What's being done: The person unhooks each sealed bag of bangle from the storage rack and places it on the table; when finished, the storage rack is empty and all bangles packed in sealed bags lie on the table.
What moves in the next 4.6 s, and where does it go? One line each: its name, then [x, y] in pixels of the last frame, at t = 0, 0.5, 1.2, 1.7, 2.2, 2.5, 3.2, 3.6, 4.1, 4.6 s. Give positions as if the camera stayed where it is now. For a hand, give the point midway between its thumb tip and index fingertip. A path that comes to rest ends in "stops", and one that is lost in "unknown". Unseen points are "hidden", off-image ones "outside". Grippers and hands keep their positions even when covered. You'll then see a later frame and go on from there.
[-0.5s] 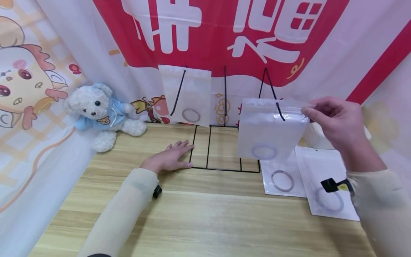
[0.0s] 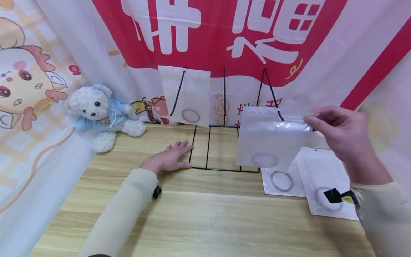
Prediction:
sealed bag with lavender bangle: [271, 138] [273, 146] [264, 167] [246, 179] [248, 172] [249, 177] [254, 191] [249, 199] [234, 204] [232, 206]
right hand: [304, 115] [310, 125] [299, 149] [279, 165] [276, 158] [280, 159] [285, 179] [281, 193] [267, 207] [264, 208]

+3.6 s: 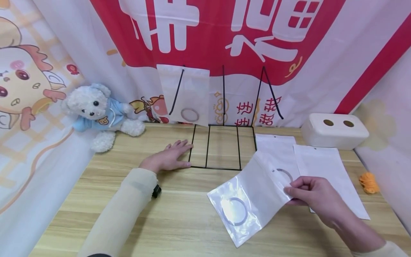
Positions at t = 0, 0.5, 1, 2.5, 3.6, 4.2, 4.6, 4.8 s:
sealed bag with lavender bangle: [249, 198] [234, 203] [232, 205] [225, 199] [224, 197] stops
right hand: [281, 191] [267, 206] [264, 207] [258, 204] [256, 203] [262, 178] [257, 153] [254, 149]

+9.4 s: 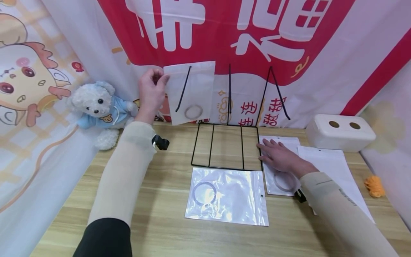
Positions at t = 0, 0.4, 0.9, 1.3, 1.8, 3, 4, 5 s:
sealed bag with brownish bangle: [190, 93] [191, 94] [191, 93] [192, 92] [190, 94] [186, 108] [183, 121] [181, 134]
left hand: [165, 74] [164, 74] [164, 73] [164, 75] [165, 73] [157, 83] [151, 97] [145, 110]

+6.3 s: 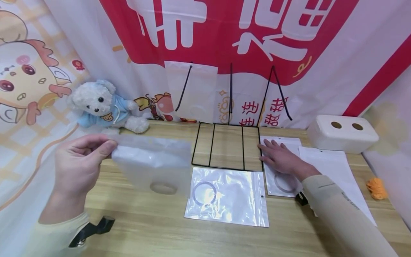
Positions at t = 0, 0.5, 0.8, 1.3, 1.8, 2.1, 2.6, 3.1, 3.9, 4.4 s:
sealed bag with brownish bangle: [156, 166] [155, 163] [159, 159] [165, 158] [165, 166] [166, 169] stops
sealed bag with white bangle: [193, 92] [193, 92] [193, 92] [193, 92] [193, 92] [193, 92] [193, 92] [193, 92] [192, 93] [188, 100]
left hand: [113, 140] [123, 137] [132, 128] [145, 129] [151, 137] [154, 129] [161, 87] [162, 65] [164, 65] [160, 70]

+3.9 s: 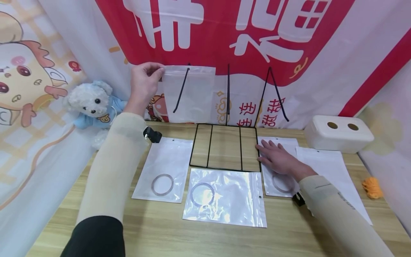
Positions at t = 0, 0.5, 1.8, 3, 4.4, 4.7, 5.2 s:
sealed bag with white bangle: [189, 94] [185, 101] [176, 135] [106, 180] [128, 165] [128, 164] [134, 165]
left hand: [162, 66] [158, 71] [142, 103] [59, 147] [108, 133] [111, 132] [118, 134]

